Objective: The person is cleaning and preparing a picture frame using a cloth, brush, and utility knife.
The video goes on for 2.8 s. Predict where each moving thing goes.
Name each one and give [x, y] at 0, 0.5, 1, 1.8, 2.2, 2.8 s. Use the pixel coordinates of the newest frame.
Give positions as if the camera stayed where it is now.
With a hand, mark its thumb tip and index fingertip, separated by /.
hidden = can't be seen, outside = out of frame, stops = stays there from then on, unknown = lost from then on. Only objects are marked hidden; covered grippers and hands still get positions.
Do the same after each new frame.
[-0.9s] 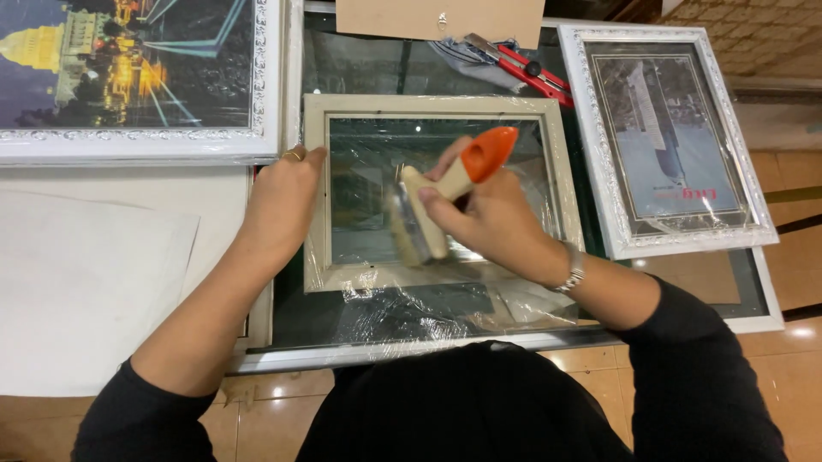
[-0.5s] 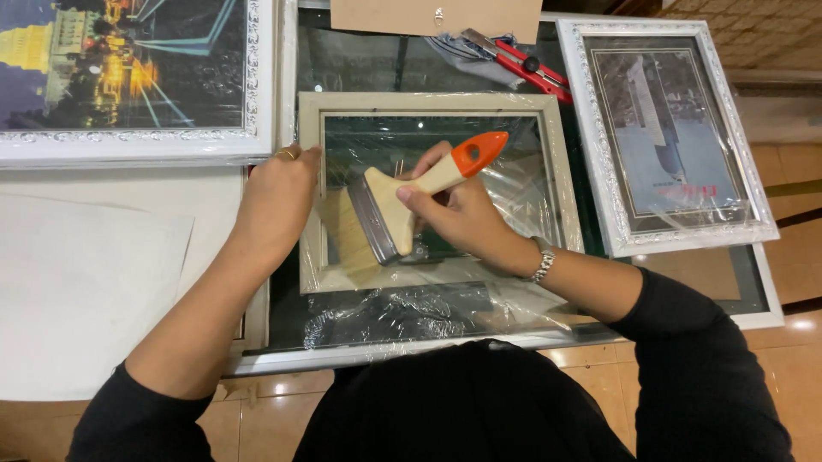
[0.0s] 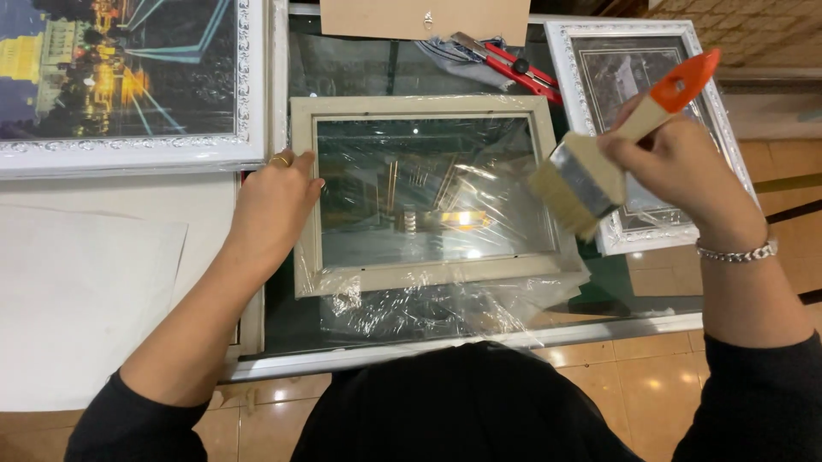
wide paintbrush with orange-tipped wooden handle: [619, 148] [541, 107] [475, 150] [457, 50] [389, 150] [360, 128]
left hand: [315, 183]/[305, 152] [313, 185]/[304, 153] [314, 184]/[307, 153] [311, 187]/[300, 153] [308, 182]/[305, 156] [290, 181]/[291, 148]
right hand: [613, 148]/[615, 141] [543, 93]/[548, 86] [474, 133]/[473, 125] [454, 41]/[471, 14] [388, 137]/[386, 113] [351, 111]/[352, 97]

